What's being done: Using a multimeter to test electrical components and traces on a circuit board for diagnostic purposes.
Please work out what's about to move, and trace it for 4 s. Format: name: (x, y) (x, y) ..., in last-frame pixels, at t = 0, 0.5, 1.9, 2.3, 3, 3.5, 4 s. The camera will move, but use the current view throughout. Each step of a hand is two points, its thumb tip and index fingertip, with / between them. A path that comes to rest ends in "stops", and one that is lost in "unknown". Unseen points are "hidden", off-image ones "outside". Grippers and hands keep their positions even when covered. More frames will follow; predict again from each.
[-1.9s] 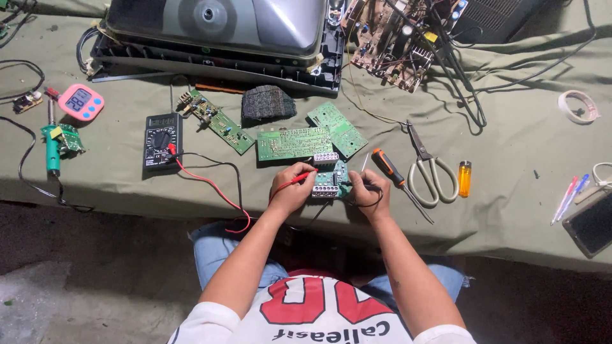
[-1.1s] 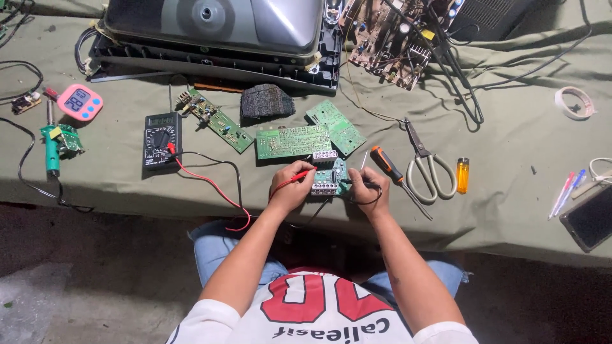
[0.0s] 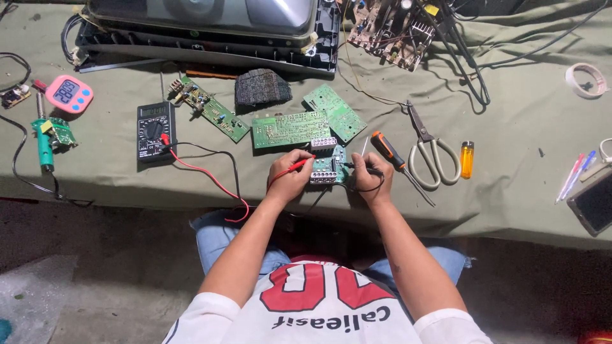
red multimeter probe: (296, 165) (291, 175) (291, 212) (285, 185) (291, 153) (292, 147) (296, 147)
black multimeter probe: (364, 169) (372, 188) (317, 195) (370, 163) (359, 141) (352, 137) (350, 139)
left hand: (312, 161)/(313, 158) (309, 163)/(312, 158) (310, 198)/(308, 183) (299, 171)/(302, 165) (306, 146)/(304, 141) (305, 138)/(302, 137) (309, 139)/(307, 138)
right hand: (356, 153)/(359, 168) (352, 171)/(358, 173) (317, 192)/(313, 184) (360, 161)/(369, 162) (351, 137)/(351, 136) (340, 127)/(345, 132) (341, 128)/(343, 135)

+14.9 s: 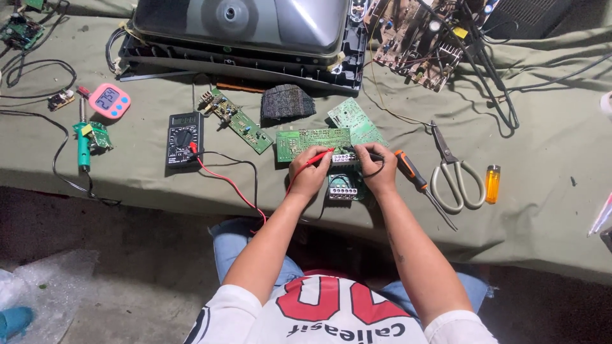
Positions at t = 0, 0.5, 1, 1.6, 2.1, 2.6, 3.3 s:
red multimeter probe: (317, 158) (316, 159) (316, 157) (310, 168) (285, 201) (248, 211) (131, 140)
black multimeter probe: (369, 155) (370, 156) (375, 151) (349, 161) (305, 173) (265, 186) (155, 123)
left hand: (330, 153)/(328, 151) (331, 154)/(329, 151) (330, 152)/(328, 149) (327, 158)/(327, 154) (303, 187)/(303, 174) (266, 201)/(264, 185) (151, 124)/(148, 123)
right hand: (356, 144)/(356, 147) (357, 145)/(358, 147) (365, 139)/(365, 140) (340, 162)/(339, 153) (310, 189)/(294, 180) (296, 210)/(288, 193) (394, 206)/(397, 195)

